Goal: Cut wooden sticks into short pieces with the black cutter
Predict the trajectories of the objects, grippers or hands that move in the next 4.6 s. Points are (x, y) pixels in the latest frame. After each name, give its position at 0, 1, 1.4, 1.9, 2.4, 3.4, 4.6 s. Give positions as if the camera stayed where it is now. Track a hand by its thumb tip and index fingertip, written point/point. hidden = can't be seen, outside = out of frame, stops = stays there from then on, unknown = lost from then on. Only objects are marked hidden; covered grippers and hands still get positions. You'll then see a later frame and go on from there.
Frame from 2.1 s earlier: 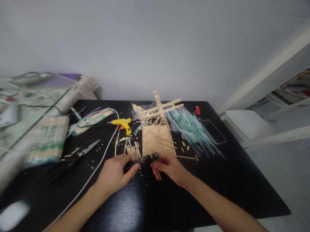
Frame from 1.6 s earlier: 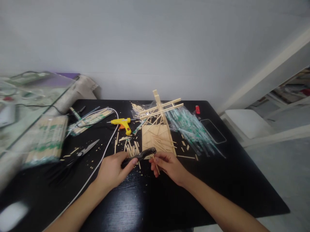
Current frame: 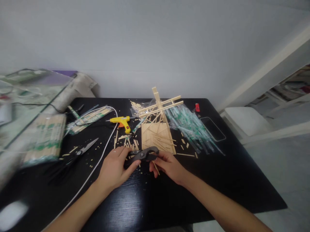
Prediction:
black cutter: (143, 156) (143, 156) (143, 155) (141, 152) (141, 151) (136, 152) (136, 151)
short wooden stick: (155, 167) (156, 167) (156, 167) (156, 166) (156, 166) (149, 173) (149, 173)
left hand: (138, 159)/(133, 152) (137, 160)/(133, 153) (138, 160)/(134, 154) (136, 157)/(132, 152) (135, 154)/(129, 166) (144, 165)/(143, 166) (144, 165)/(144, 169)
right hand: (152, 157)/(149, 162) (151, 157)/(149, 162) (151, 156)/(151, 164) (151, 158)/(147, 161) (152, 158)/(146, 154) (144, 169)/(148, 167) (144, 170)/(148, 168)

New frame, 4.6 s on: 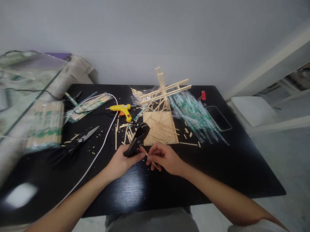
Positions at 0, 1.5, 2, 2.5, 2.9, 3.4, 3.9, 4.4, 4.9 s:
left hand: (146, 153)/(145, 156) (145, 153)/(143, 156) (142, 148)/(141, 151) (146, 154)/(145, 155) (145, 152)/(144, 155) stops
right hand: (146, 157)/(150, 156) (148, 154)/(151, 153) (149, 152)/(152, 151) (147, 155)/(148, 157) (146, 159)/(147, 159) stops

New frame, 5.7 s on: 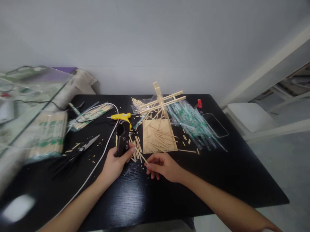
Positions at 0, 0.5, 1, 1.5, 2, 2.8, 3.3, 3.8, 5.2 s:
black cutter: (122, 139) (121, 138) (121, 139) (126, 141) (134, 147) (129, 144) stops
left hand: (135, 148)/(134, 148) (134, 147)/(133, 147) (135, 147)/(133, 147) (138, 150)/(136, 151) (142, 156)/(141, 157) (140, 152)/(138, 154) stops

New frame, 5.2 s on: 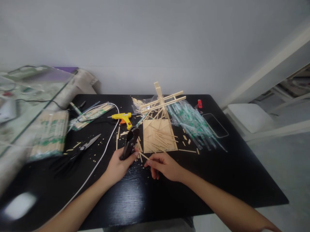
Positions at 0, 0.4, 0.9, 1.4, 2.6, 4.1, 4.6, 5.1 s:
black cutter: (130, 144) (129, 143) (130, 144) (118, 139) (151, 177) (105, 151) (66, 152) (13, 153)
short wooden stick: (144, 155) (144, 155) (144, 156) (130, 156) hidden (128, 155) stops
left hand: (139, 152)/(139, 153) (139, 151)/(137, 155) (140, 152)/(139, 153) (130, 144)/(128, 148) (138, 177)/(145, 167) (108, 161)/(108, 150) unknown
right hand: (146, 162)/(146, 168) (146, 162)/(145, 168) (146, 162)/(146, 168) (145, 166)/(145, 167) (145, 166)/(152, 168) (146, 162)/(147, 162) (146, 164)/(156, 161) (146, 163)/(156, 161)

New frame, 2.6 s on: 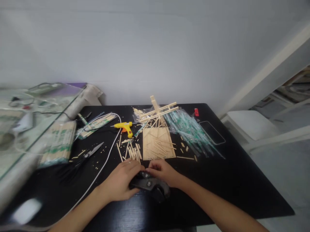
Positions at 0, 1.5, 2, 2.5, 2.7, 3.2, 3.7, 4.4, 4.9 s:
black cutter: (150, 184) (107, 158) (73, 158) (30, 158) (77, 133) (93, 118) (93, 119) (94, 121) (93, 121)
bundle of wrapped chopsticks: (97, 125) (97, 125) (97, 125) (97, 125) (97, 125) (97, 125) (97, 125) (101, 120) (101, 120)
left hand: (137, 184)/(144, 174) (110, 167)/(111, 157) unknown
right hand: (144, 172)/(151, 175) (145, 169)/(147, 169) (145, 171)/(155, 168) (145, 170)/(155, 169) (145, 169)/(155, 168) (145, 170)/(155, 169) (145, 169)/(156, 169) (146, 166)/(157, 169) (146, 166)/(157, 169)

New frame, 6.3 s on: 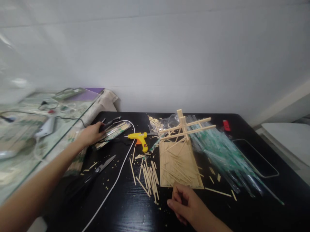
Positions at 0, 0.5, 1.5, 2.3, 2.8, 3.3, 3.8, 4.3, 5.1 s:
black cutter: (108, 126) (106, 131) (113, 128) (95, 110) (77, 133) (138, 172) (105, 162) (86, 169) (80, 183)
bundle of wrapped chopsticks: (113, 134) (113, 134) (117, 129) (101, 115) (95, 138) (155, 164) (194, 191) (218, 210) outside
left hand: (105, 131)/(104, 127) (109, 139)/(105, 133) (110, 137)/(110, 128) (104, 122)/(101, 118) (109, 139)/(107, 128) (162, 193)/(157, 171) (127, 174)/(126, 158) (96, 168)/(86, 163) (83, 183)/(82, 171)
right hand: (167, 200)/(179, 202) (166, 200)/(178, 202) (167, 200)/(178, 201) (166, 200)/(178, 201) (156, 211)/(160, 194) unknown

